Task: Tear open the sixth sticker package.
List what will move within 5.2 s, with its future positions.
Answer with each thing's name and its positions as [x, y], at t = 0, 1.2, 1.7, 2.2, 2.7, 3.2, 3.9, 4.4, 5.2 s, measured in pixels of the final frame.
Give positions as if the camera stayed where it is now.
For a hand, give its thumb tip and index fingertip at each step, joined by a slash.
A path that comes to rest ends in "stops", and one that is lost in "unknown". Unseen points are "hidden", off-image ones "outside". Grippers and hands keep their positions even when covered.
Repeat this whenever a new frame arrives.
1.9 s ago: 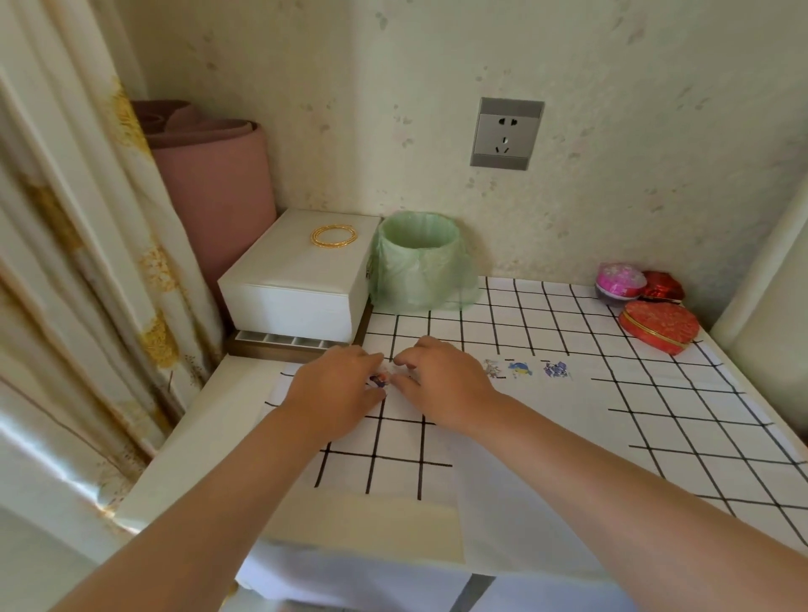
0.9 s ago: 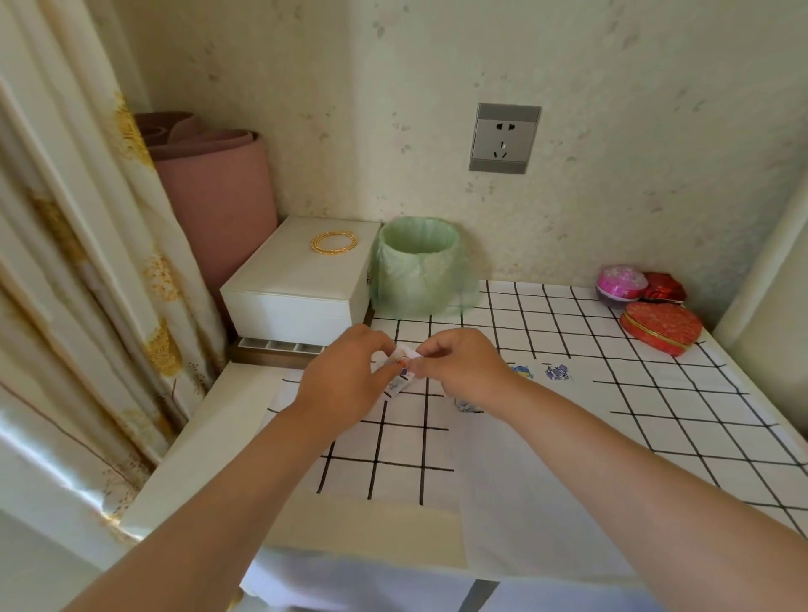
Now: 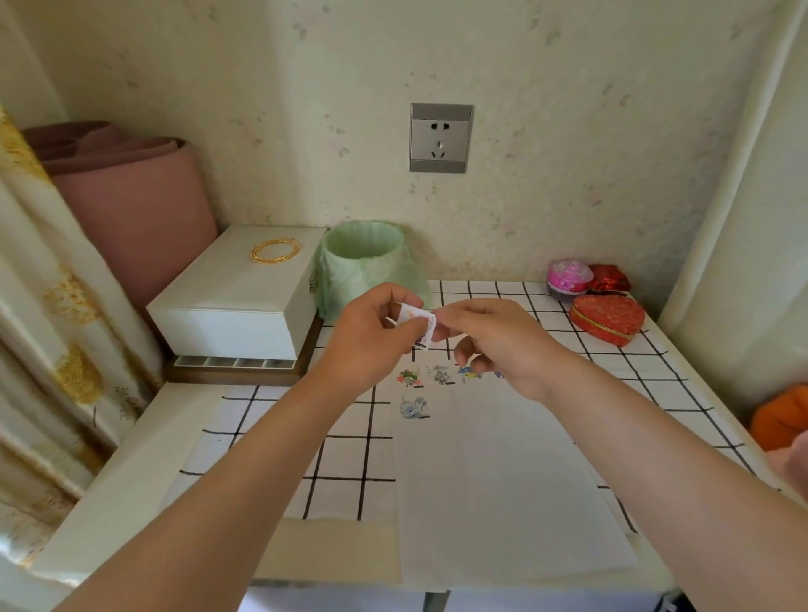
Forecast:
orange and purple cartoon sticker: [418, 323] [418, 339] [419, 335] [420, 335] [425, 337] [419, 334] [430, 333] [431, 338] [404, 326]
left hand: [424, 321]/[421, 311] [428, 331]/[429, 324] [431, 323]/[429, 320] [427, 323]/[429, 318] [441, 325]/[443, 318] [429, 322]/[433, 313] [429, 322]/[428, 325] [429, 326]/[432, 333] [389, 327]/[392, 338]
right hand: [438, 314]/[429, 324] [438, 326]/[433, 338] [443, 322]/[433, 332] [443, 319]/[434, 333] [446, 328]/[445, 342] [443, 321]/[432, 335] [442, 320]/[433, 337] [438, 322]/[432, 337] [435, 320]/[430, 328]

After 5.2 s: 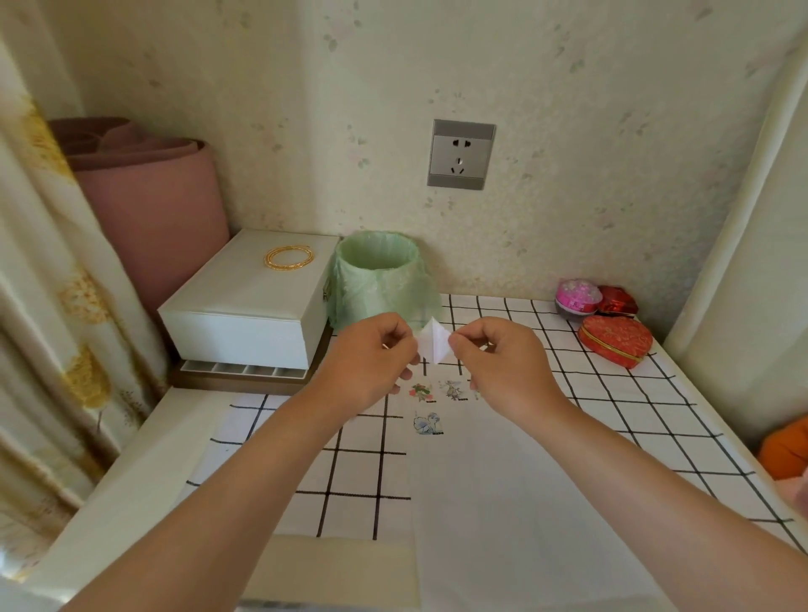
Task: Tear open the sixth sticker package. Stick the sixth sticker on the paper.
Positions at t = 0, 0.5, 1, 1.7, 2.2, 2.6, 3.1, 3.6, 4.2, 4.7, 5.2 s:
orange and purple cartoon sticker: [424, 341] [353, 295] [375, 299] [456, 360] [470, 342] [474, 354] [472, 364] [463, 414] [463, 419] stops
white sticker backing: [442, 342] [393, 239] hidden hidden hidden hidden hidden hidden hidden hidden hidden
left hand: [408, 340]/[412, 351] [333, 298]/[339, 309] [355, 305]/[366, 311] [448, 357]/[444, 367] [450, 339]/[448, 341] [454, 348]/[460, 355] [450, 359]/[455, 366] [451, 442]/[440, 386] [451, 446]/[441, 385] [453, 445]/[452, 385] [449, 441]/[466, 412]
right hand: [454, 335]/[450, 344] [407, 242]/[401, 248] [398, 264]/[388, 259] [476, 347]/[475, 359] [483, 344]/[490, 342] [489, 345]/[486, 345] [494, 349]/[490, 362] [471, 405]/[478, 411] [462, 410]/[470, 412] [461, 414]/[473, 413] [472, 406]/[487, 402]

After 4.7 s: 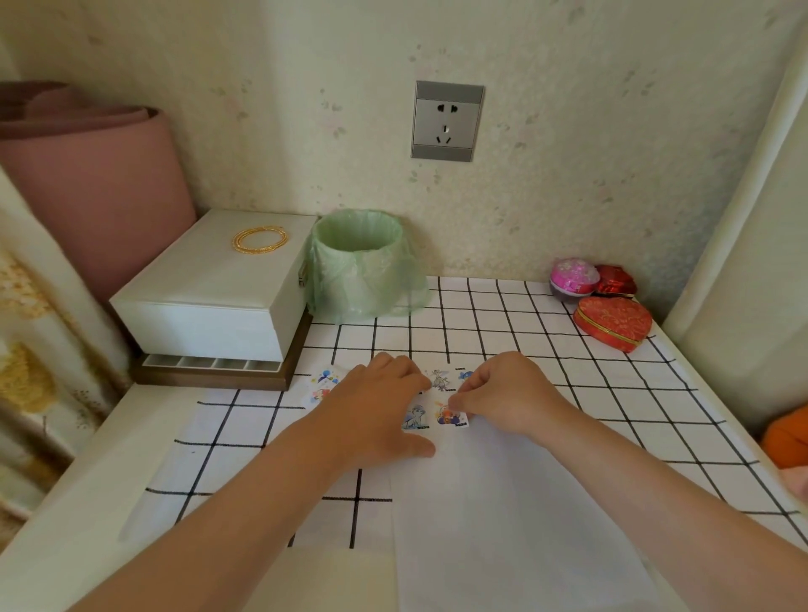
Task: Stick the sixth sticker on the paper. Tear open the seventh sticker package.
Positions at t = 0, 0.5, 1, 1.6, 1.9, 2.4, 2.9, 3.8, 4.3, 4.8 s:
blue and red cartoon sticker: [319, 395] [319, 395] [319, 395] [319, 395] [319, 395] [319, 395] [319, 395] [330, 386] [343, 378] [394, 367]
left hand: [440, 440]/[439, 375] [434, 437]/[454, 404] [436, 472]/[427, 444] [467, 482]/[454, 397] [471, 466]/[445, 399] [453, 457]/[439, 406] [334, 393]/[333, 373] [324, 375]/[327, 368] [344, 371]/[336, 363] [394, 360]/[402, 342]
right hand: [448, 406]/[461, 405] [460, 398]/[476, 392] [479, 432]/[466, 414] [467, 470]/[450, 400] [459, 468]/[449, 401] [460, 464]/[447, 404] [359, 391]/[353, 374] [342, 378]/[337, 377] [359, 369]/[353, 369] [415, 361]/[410, 365]

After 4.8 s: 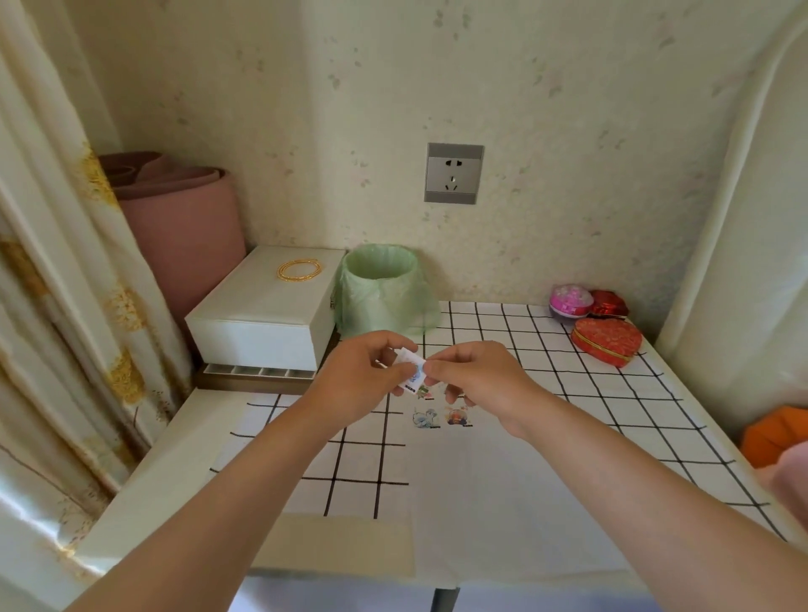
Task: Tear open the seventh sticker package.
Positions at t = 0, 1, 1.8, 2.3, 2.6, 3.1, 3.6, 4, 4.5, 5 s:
blue and red cartoon sticker: [410, 370] [467, 360] [465, 357] [461, 357] [463, 359] [465, 351] [468, 343] [479, 343] [479, 338] [480, 336]
left hand: [410, 365]/[417, 350] [471, 351]/[470, 347] [471, 352]/[475, 349] [465, 353]/[469, 349] [467, 355]/[470, 351] [467, 345]/[469, 340] [466, 336]/[453, 326] [467, 341]/[474, 346] [469, 340]/[476, 343] [469, 339]/[476, 339]
right hand: [427, 366]/[423, 369] [475, 355]/[470, 359] [478, 355]/[474, 363] [478, 351]/[474, 362] [479, 351]/[475, 362] [481, 341]/[477, 356] [481, 338]/[473, 353] [482, 338]/[476, 356] [480, 334]/[474, 346] [478, 330]/[471, 340]

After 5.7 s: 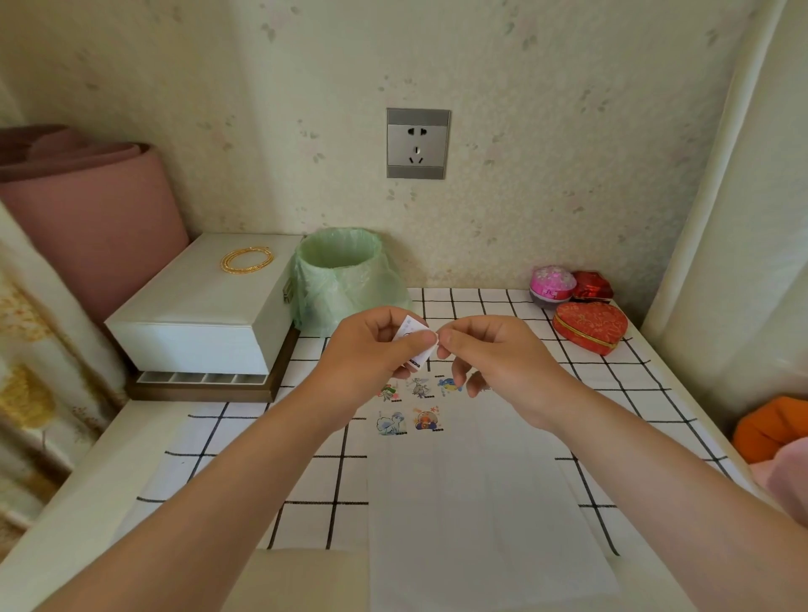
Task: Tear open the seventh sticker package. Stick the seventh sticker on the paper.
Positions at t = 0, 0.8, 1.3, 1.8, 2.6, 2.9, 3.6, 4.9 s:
blue and red cartoon sticker: [417, 341] [417, 339] [437, 341] [412, 344] [324, 305] [298, 292] [383, 309] [431, 360]
left hand: [428, 336]/[428, 333] [431, 331]/[429, 327] [434, 335]/[434, 341] [404, 332]/[409, 339] [306, 312]/[308, 323] [276, 302]/[287, 315] [363, 317]/[375, 333] [415, 355]/[415, 360]
right hand: [442, 335]/[432, 347] [445, 330]/[438, 345] [443, 331]/[437, 347] [415, 332]/[407, 344] [367, 282]/[357, 287] [342, 230]/[336, 236] [390, 339]/[395, 318] [440, 349]/[446, 350]

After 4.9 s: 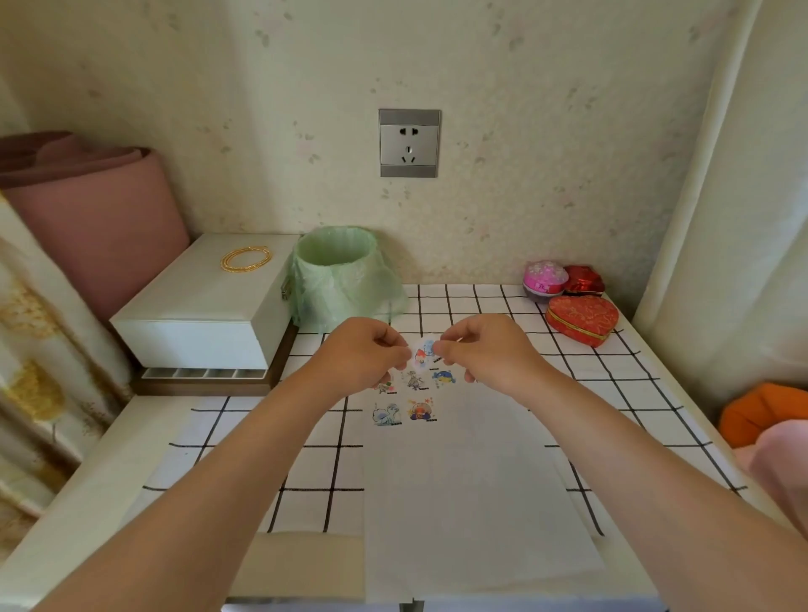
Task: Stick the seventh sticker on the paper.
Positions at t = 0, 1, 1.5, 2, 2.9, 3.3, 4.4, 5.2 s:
blue and red cartoon sticker: [424, 352] [443, 348] [443, 332] [450, 335] [455, 400] [455, 403] [442, 374] [457, 395]
left hand: [408, 348]/[408, 353] [420, 338]/[427, 345] [422, 333]/[430, 337] [426, 334]/[436, 338] [429, 421]/[430, 376] [429, 422]/[431, 375] [424, 373]/[425, 367] [428, 419]/[427, 384]
right hand: [433, 342]/[439, 343] [461, 359]/[459, 338] [463, 339]/[459, 345] [464, 335]/[460, 344] [460, 398]/[473, 402] [455, 403]/[470, 405] [459, 373]/[460, 385] [460, 389]/[473, 394]

